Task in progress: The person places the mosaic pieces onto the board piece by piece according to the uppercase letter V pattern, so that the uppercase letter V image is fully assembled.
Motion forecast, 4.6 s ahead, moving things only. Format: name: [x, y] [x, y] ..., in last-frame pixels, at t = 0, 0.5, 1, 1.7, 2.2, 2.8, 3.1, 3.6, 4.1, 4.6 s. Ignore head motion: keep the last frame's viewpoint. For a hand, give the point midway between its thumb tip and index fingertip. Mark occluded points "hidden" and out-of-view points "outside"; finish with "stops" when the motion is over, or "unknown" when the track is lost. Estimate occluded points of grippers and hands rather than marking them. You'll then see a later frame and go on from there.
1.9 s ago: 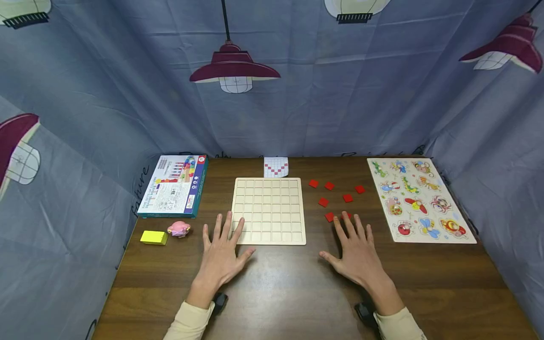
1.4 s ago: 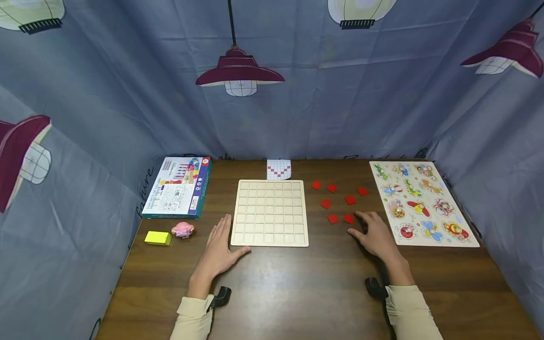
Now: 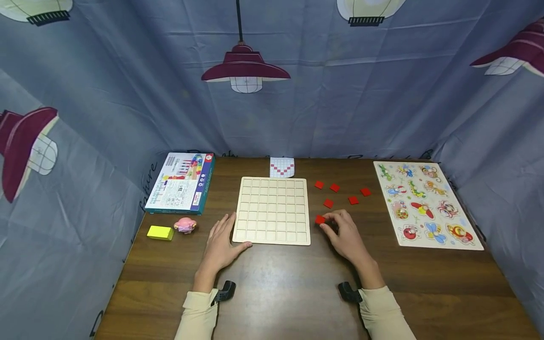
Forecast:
red square mosaic tile: [320, 220] [283, 224] [272, 225] stops
right hand: [328, 223] [290, 225] [278, 227] [277, 227] [279, 226] [340, 217] stops

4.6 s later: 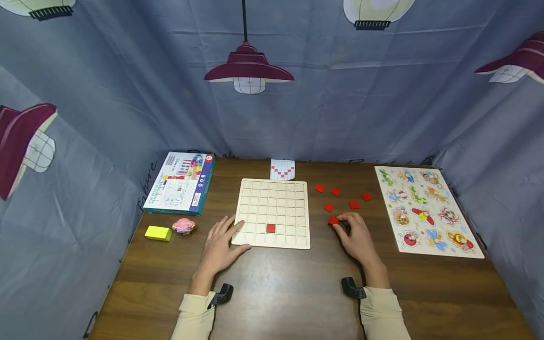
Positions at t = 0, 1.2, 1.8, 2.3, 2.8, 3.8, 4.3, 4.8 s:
red square mosaic tile: [333, 221] [263, 218] stops
red square mosaic tile: [329, 208] [329, 208] [329, 208] [329, 208] [329, 208] [330, 208] [329, 206] [298, 205]
right hand: [340, 223] [269, 219] [267, 218] [272, 215] [336, 209] [338, 209] [337, 209] [306, 208]

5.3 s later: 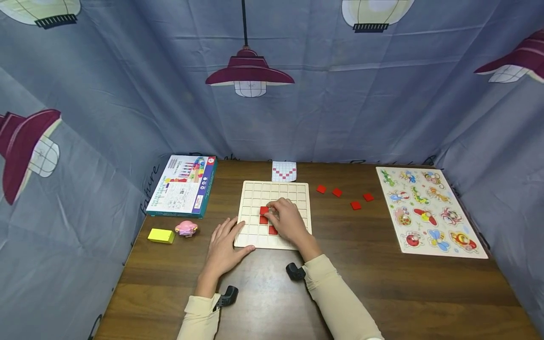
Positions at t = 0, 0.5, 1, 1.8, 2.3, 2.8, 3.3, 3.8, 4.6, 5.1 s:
red square mosaic tile: [356, 206] [356, 206] [356, 206] [356, 206] [354, 206] [353, 207] [350, 207] [345, 210] [279, 199] [251, 200]
right hand: [271, 211] [262, 211] [261, 211] [335, 205] [362, 206] [364, 207] [360, 209] [354, 212] [287, 201] [259, 200]

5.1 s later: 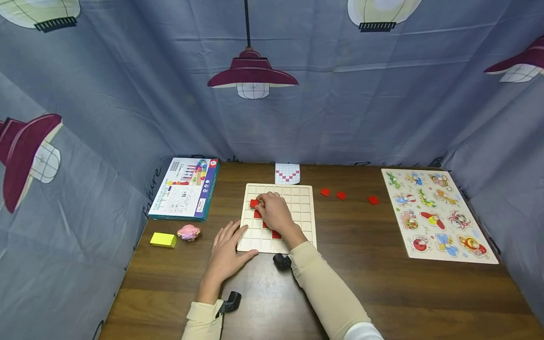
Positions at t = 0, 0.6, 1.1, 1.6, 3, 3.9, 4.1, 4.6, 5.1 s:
red square mosaic tile: [373, 200] [373, 200] [373, 200] [373, 200] [366, 205] [362, 208] [359, 213] [336, 220] [302, 225]
right hand: [262, 204] [256, 204] [257, 203] [329, 195] [375, 205] [373, 210] [368, 216] [344, 224] [309, 226]

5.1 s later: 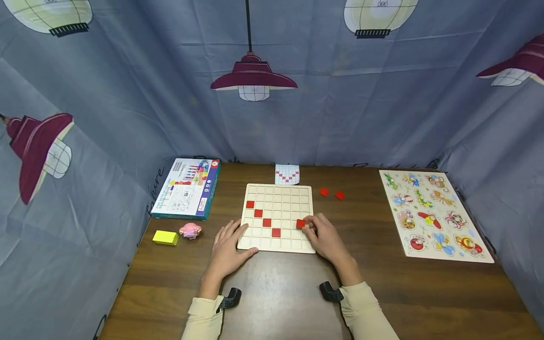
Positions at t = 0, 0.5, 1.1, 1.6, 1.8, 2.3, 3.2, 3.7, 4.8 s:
red square mosaic tile: [301, 224] [286, 223] stops
red square mosaic tile: [340, 195] [340, 195] [340, 195] [340, 195] [340, 195] [341, 196] [338, 201] [323, 209] [296, 214]
right hand: [308, 225] [294, 225] [293, 225] [325, 212] [346, 202] [350, 196] [347, 204] [330, 211] [304, 216]

